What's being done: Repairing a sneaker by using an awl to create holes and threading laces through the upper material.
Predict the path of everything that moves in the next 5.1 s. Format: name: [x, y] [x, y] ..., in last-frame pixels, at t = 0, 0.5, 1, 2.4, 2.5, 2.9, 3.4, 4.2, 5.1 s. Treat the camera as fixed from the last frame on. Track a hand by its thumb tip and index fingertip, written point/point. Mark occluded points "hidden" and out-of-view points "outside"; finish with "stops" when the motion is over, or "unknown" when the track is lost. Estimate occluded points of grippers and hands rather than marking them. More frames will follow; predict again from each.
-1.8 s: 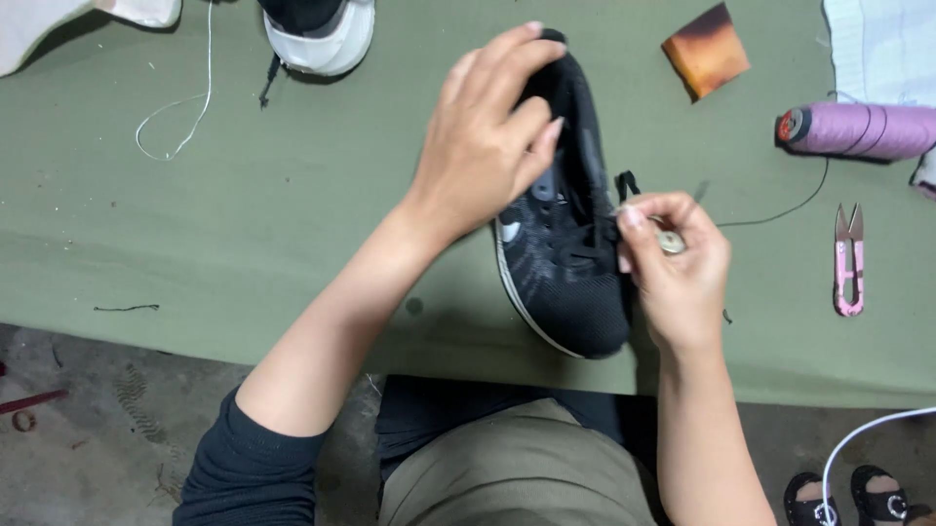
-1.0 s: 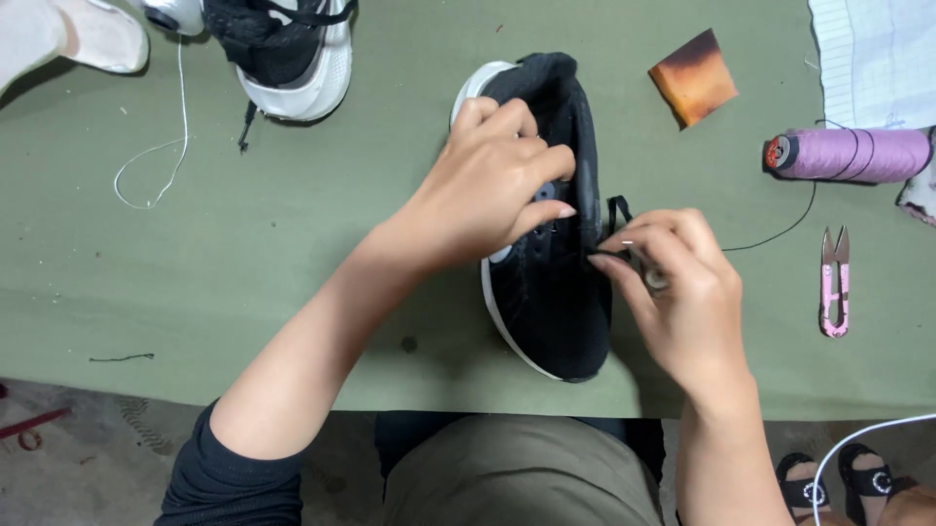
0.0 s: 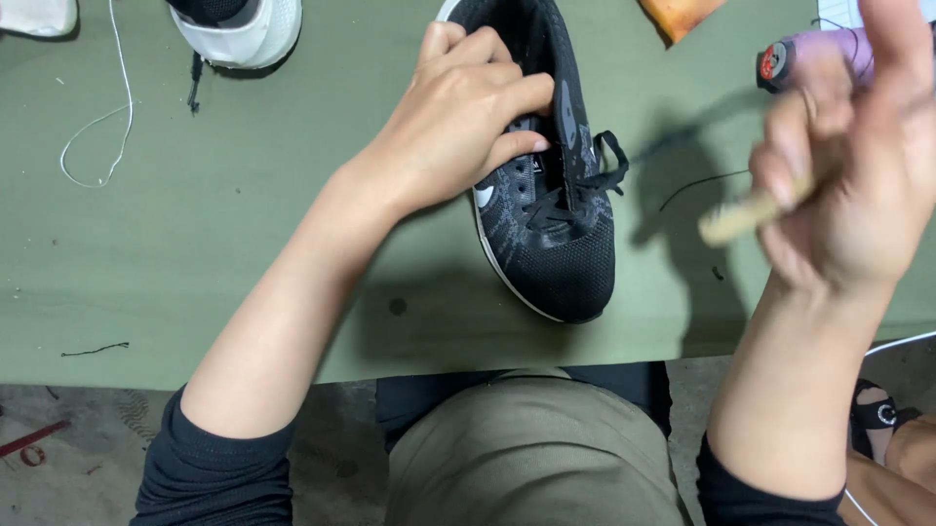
black sneaker with white sole: [541, 168] [548, 150] [549, 140] [539, 151] [539, 151] [541, 158] [535, 179] [545, 169] [538, 162]
awl with wooden handle: [775, 200] [679, 208] [658, 177] [761, 127] [735, 128] [684, 184] stops
black shoelace: [578, 197] [573, 199] [578, 186] [555, 207] [555, 208] [555, 210] [555, 210] [555, 210] [573, 204]
left hand: [546, 148]/[530, 117] [550, 195]/[544, 175] [553, 184]/[552, 186] [463, 133]/[464, 131] [509, 131]/[509, 106] [529, 154]/[518, 124] [518, 157]/[512, 130] [560, 165]/[519, 166] [545, 139]/[526, 152]
right hand: [895, 76]/outside [579, 199]/[607, 187] [609, 169]/[606, 163] [696, 122]/[714, 89] [680, 133]/[687, 114] [622, 175]/[646, 139] [523, 155]/[544, 111] [557, 133]/[567, 122] [623, 211]/[632, 181]

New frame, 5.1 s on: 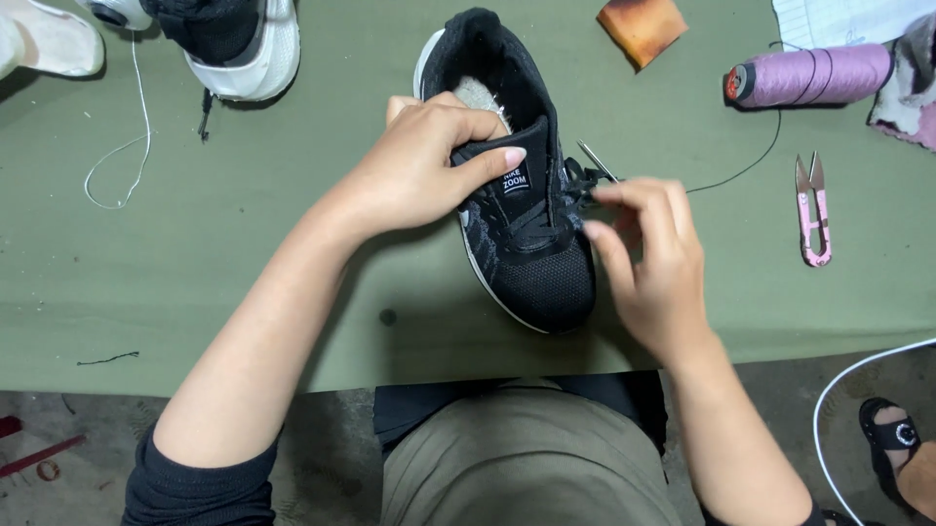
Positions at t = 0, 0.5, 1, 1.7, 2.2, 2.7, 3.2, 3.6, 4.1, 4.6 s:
black sneaker with white sole: [512, 178] [512, 177] [510, 178] [509, 178] [509, 178] [511, 180] [511, 173] [517, 182] [469, 221] [472, 206]
black shoelace: [544, 216] [547, 225] [540, 228] [522, 244] [524, 236] [524, 225] [528, 216] [540, 200] [503, 204] [502, 206]
left hand: [516, 156]/[501, 169] [508, 143]/[504, 127] [582, 266]/[580, 253] [511, 293]/[514, 279] [498, 265]/[492, 246] [484, 213]/[484, 213] [512, 211]/[520, 203] [502, 147]/[510, 156] [453, 192]/[486, 191] [447, 224]/[469, 216]
right hand: [594, 223]/[601, 194] [604, 238]/[607, 228] [563, 351]/[557, 346] [606, 287]/[593, 259] [593, 262]/[584, 242] [597, 260]/[589, 238] [541, 223]/[535, 185] [516, 256]/[521, 219] [515, 258]/[513, 242] [507, 243]/[511, 243]

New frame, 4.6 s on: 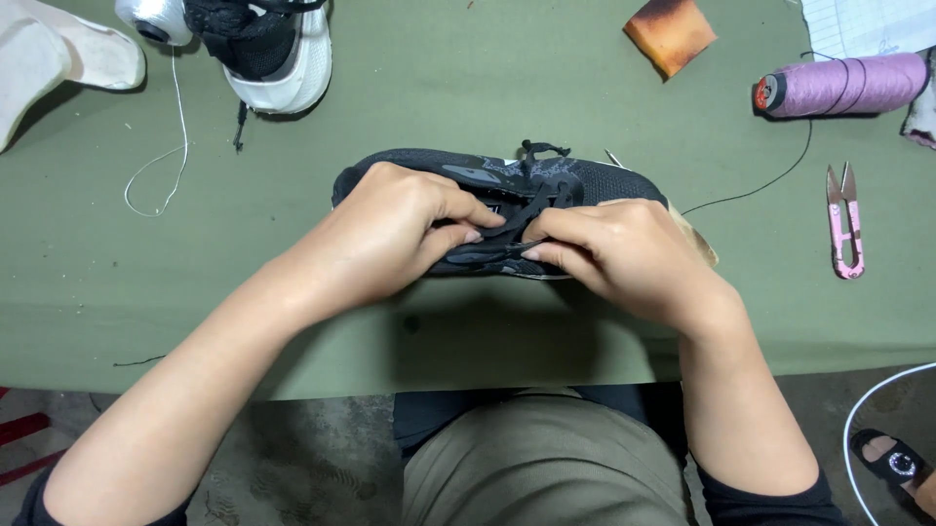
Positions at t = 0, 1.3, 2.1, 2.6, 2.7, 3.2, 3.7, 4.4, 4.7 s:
awl with wooden handle: [679, 221] [679, 221] [679, 221] [685, 248] [653, 288] [611, 286] [581, 268] [590, 270] [605, 285]
black shoelace: [529, 212] [569, 139] [569, 190] stops
left hand: [475, 230]/[496, 222] [536, 287]/[526, 239] [509, 246]/[512, 237] [511, 242]/[510, 246] [511, 243]/[510, 244] [506, 242]/[506, 237] [508, 245]/[503, 250] [511, 241]/[498, 254] [517, 263]/[512, 246]
right hand: [534, 249]/[536, 248] [549, 218]/[548, 248] [690, 245]/[708, 231] [696, 297]/[705, 268] [663, 317]/[678, 281] [617, 300]/[621, 275] [625, 287]/[599, 284] [606, 292]/[605, 264] [606, 314]/[610, 279]

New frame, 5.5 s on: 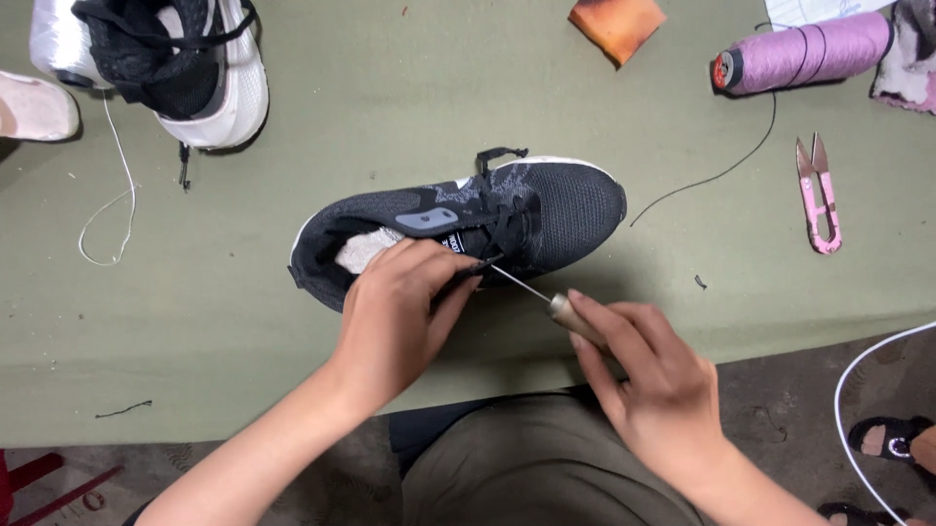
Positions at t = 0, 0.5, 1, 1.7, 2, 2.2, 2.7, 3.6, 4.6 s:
black sneaker with white sole: [461, 229] [466, 236] [468, 232] [463, 225] [464, 223] [464, 221] [463, 193] [457, 177] [452, 192]
awl with wooden handle: [565, 311] [552, 312] [565, 298] [575, 295] [579, 282] [571, 284] [566, 258] [578, 251] hidden
left hand: [474, 279]/[477, 266] [478, 289]/[478, 274] [482, 292]/[477, 279] [472, 264]/[463, 267] [468, 255]/[473, 261] [469, 253]/[482, 252] [465, 213]/[479, 203] [472, 201]/[485, 190] [480, 215]/[497, 213]
right hand: [583, 337]/[576, 302] [564, 335]/[566, 303] [575, 312]/[575, 292] [590, 308]/[589, 289] [589, 296]/[582, 269] [587, 287]/[573, 263] [550, 267]/[562, 247] [562, 255]/[585, 227] [554, 140]/[594, 173]

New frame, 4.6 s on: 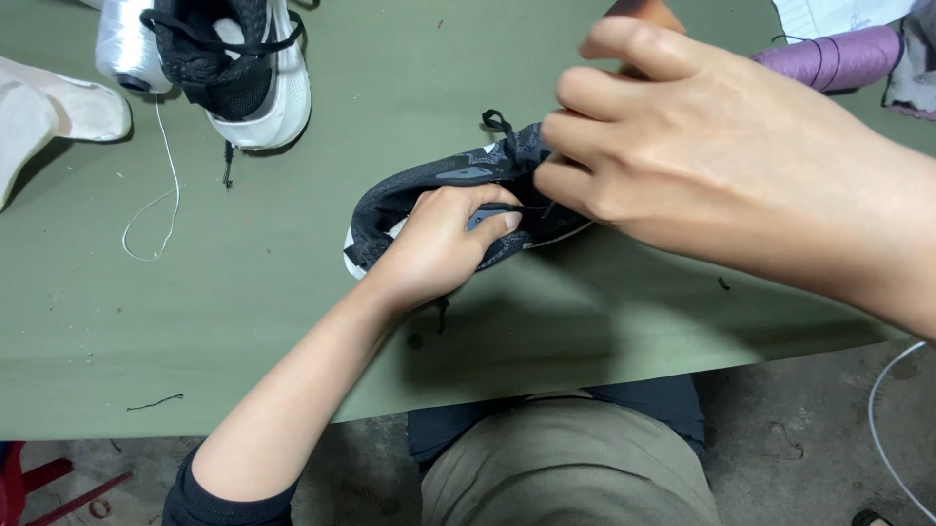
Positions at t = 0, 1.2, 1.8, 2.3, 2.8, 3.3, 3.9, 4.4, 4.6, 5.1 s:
black sneaker with white sole: [483, 194] [507, 194] [504, 207] [496, 211] [509, 208] [508, 205] [513, 208] [509, 210] [511, 212] [519, 222]
awl with wooden handle: hidden [644, 228] [637, 199] [640, 185] [642, 170] [728, 142] [782, 127] stops
black shoelace: [515, 153] [515, 153] [515, 153] [515, 153] [515, 153] [515, 153] [581, 199] [586, 205] [595, 214] [583, 226]
left hand: [509, 216]/[524, 215] [520, 216]/[527, 222] [522, 228]/[527, 228] [522, 231]/[524, 234] [528, 228]/[530, 230] [527, 230]/[529, 233] [527, 233]/[534, 233] [528, 233]/[534, 237] [521, 237]/[524, 248] [536, 239]/[546, 239]
right hand: [588, 142]/[625, 172] [625, 223]/[665, 213] [662, 137]/[636, 165] [588, 181]/[593, 214] [638, 115]/[685, 158] [712, 155]/[738, 125] [559, 248]/[551, 244] [557, 250]/[553, 239] [577, 239]/[568, 246] [585, 254]/[583, 256]

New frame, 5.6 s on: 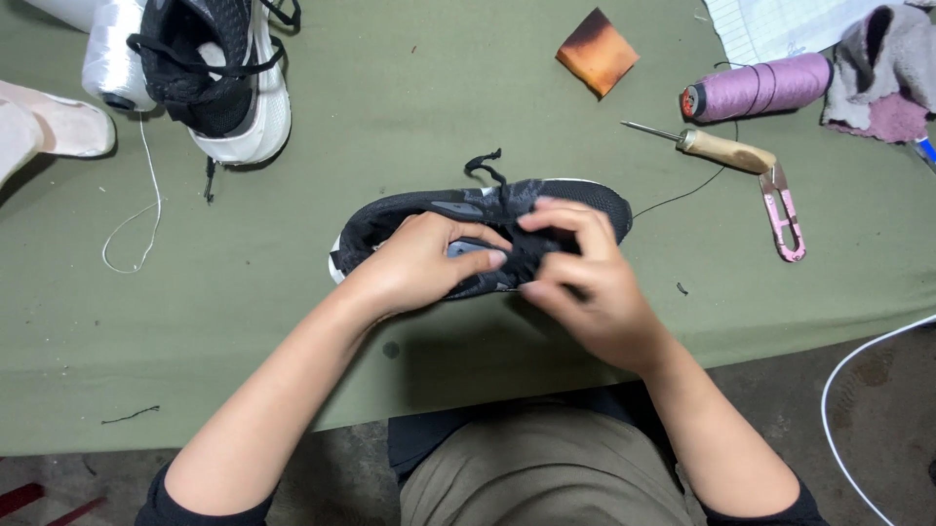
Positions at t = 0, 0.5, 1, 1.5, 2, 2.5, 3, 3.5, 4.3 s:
black sneaker with white sole: [483, 238] [498, 254] [514, 246] [517, 244] [508, 245] [518, 237] [524, 242] [538, 234] [521, 222]
black shoelace: [524, 245] [529, 264] [509, 278] [507, 284] [517, 283] [530, 278] stops
left hand: [504, 252]/[511, 245] [501, 290]/[519, 274] [455, 251]/[467, 231] [471, 270]/[462, 280] [462, 270]/[457, 288] [499, 318]/[494, 313] [584, 361]/[573, 307] [577, 354]/[577, 307] [499, 337]/[441, 244]
right hand: [522, 284]/[550, 298] [662, 499]/[598, 469] [591, 296]/[612, 245] [576, 253]/[581, 260] [630, 235]/[610, 283] [627, 202]/[620, 172] [541, 229]/[564, 198] [545, 255]/[584, 238] [540, 267]/[547, 220]

